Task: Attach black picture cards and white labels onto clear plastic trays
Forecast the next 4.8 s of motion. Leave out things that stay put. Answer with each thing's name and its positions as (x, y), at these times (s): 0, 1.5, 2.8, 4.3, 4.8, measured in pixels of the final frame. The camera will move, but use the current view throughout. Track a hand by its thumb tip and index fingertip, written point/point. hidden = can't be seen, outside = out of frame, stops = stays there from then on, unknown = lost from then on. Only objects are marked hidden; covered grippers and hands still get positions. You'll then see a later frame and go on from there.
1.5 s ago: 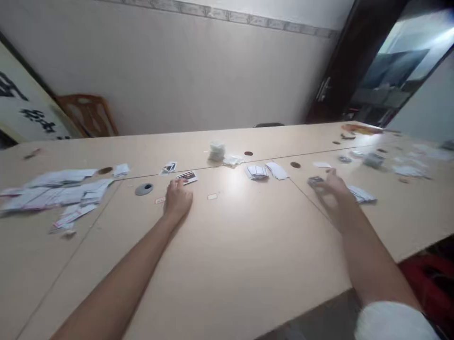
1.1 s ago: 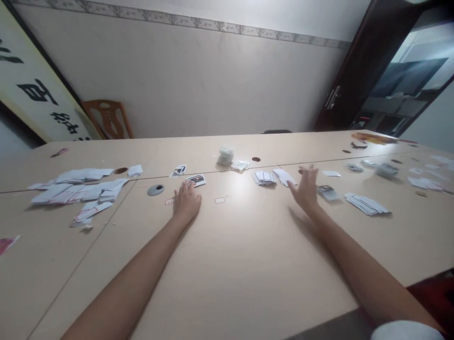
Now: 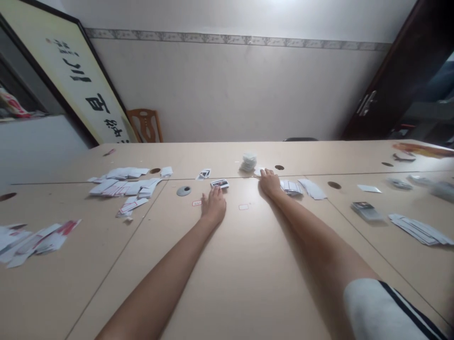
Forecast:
clear plastic tray: (260, 173) (255, 189) (259, 208) (251, 213) (251, 213)
black picture card: (220, 183) (222, 184) (260, 187) (243, 195) (240, 196)
left hand: (222, 198)/(223, 189) (222, 195)/(227, 186) (248, 209)/(254, 205) (247, 203)/(245, 197) (244, 201)/(242, 195)
right hand: (266, 178)/(262, 171) (260, 175)/(259, 174) (269, 186)/(270, 191) (251, 198)/(250, 198) (250, 203)/(248, 200)

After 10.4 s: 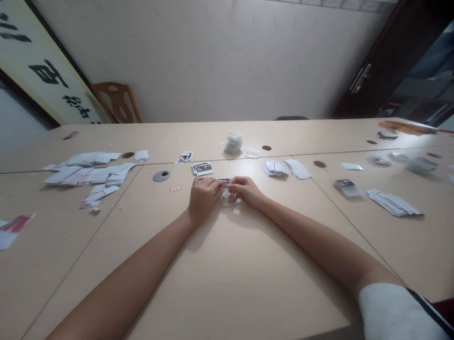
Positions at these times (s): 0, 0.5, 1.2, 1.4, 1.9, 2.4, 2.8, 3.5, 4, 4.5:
left hand: (224, 184)/(224, 186) (220, 183)/(223, 179) (223, 185)/(226, 182) (221, 184)/(225, 179) (220, 183)/(222, 176) (216, 181)/(219, 174) (218, 180)/(217, 175) (220, 181)/(220, 179) (218, 180)/(219, 177) (215, 179)/(219, 176)

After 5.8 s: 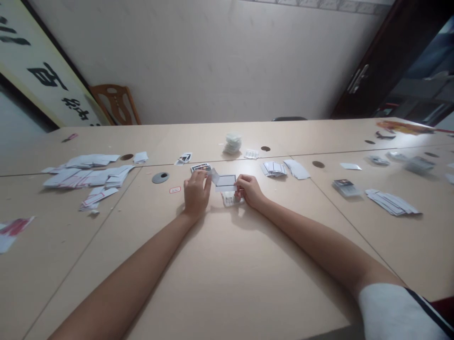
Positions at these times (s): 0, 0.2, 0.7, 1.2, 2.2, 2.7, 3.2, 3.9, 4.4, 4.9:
black picture card: (214, 176) (211, 173) (212, 175) (212, 175) (211, 175) (227, 182) (230, 185) (230, 184) (230, 184) (231, 180)
white backing paper with black border: (226, 181) (228, 180) (231, 181) (245, 163) (271, 167) stops
left hand: (210, 176)/(210, 175) (209, 176)/(210, 175) (208, 175)/(209, 175) (210, 175)/(209, 176) (210, 177)/(211, 176) (220, 185)/(222, 187) (223, 188)/(226, 191) (218, 179)/(219, 175) (221, 181)/(219, 185) (217, 178)/(216, 178)
right hand: (235, 184)/(239, 186) (236, 184)/(241, 185) (240, 182)/(244, 185) (250, 170)/(251, 173) (276, 167)/(278, 168) (235, 173)/(236, 181) (229, 183)/(232, 186) (232, 181)/(237, 183) (228, 182)/(236, 183) (233, 177)/(240, 179)

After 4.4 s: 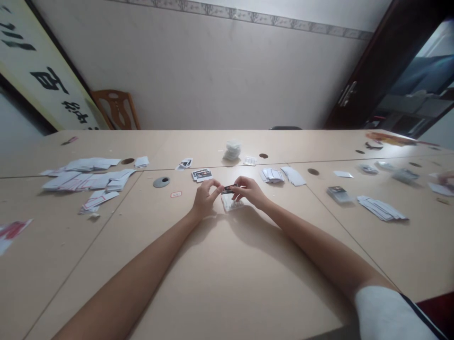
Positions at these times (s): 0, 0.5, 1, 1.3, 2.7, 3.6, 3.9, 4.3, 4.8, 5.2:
clear plastic tray: (232, 201) (232, 201) (234, 200) (234, 194) (231, 190) (232, 196) stops
black picture card: (231, 189) (232, 185) (242, 177) (242, 170) (241, 173) (231, 191) stops
left hand: (223, 186)/(220, 190) (218, 183)/(217, 183) (236, 210)/(230, 193) (234, 204)/(230, 187) (227, 194)/(224, 184) (226, 188)/(224, 187) stops
right hand: (230, 187)/(237, 188) (234, 183)/(241, 185) (245, 178)/(249, 177) (245, 179)/(246, 173) (242, 180)/(246, 176) (234, 186)/(238, 190) stops

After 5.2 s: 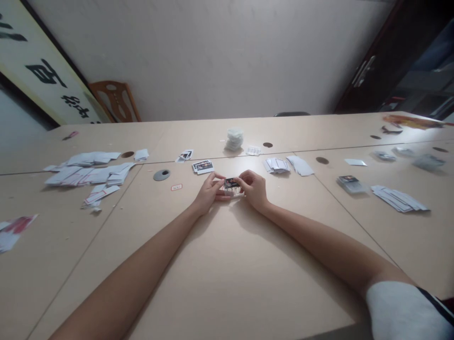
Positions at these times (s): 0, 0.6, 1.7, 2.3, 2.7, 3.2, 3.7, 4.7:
right hand: (235, 177)/(240, 182) (235, 177)/(240, 182) (235, 177)/(240, 183) (235, 177)/(240, 183) (235, 177)/(240, 183) (235, 177)/(240, 182) (242, 170)/(244, 184) (240, 172)/(242, 183)

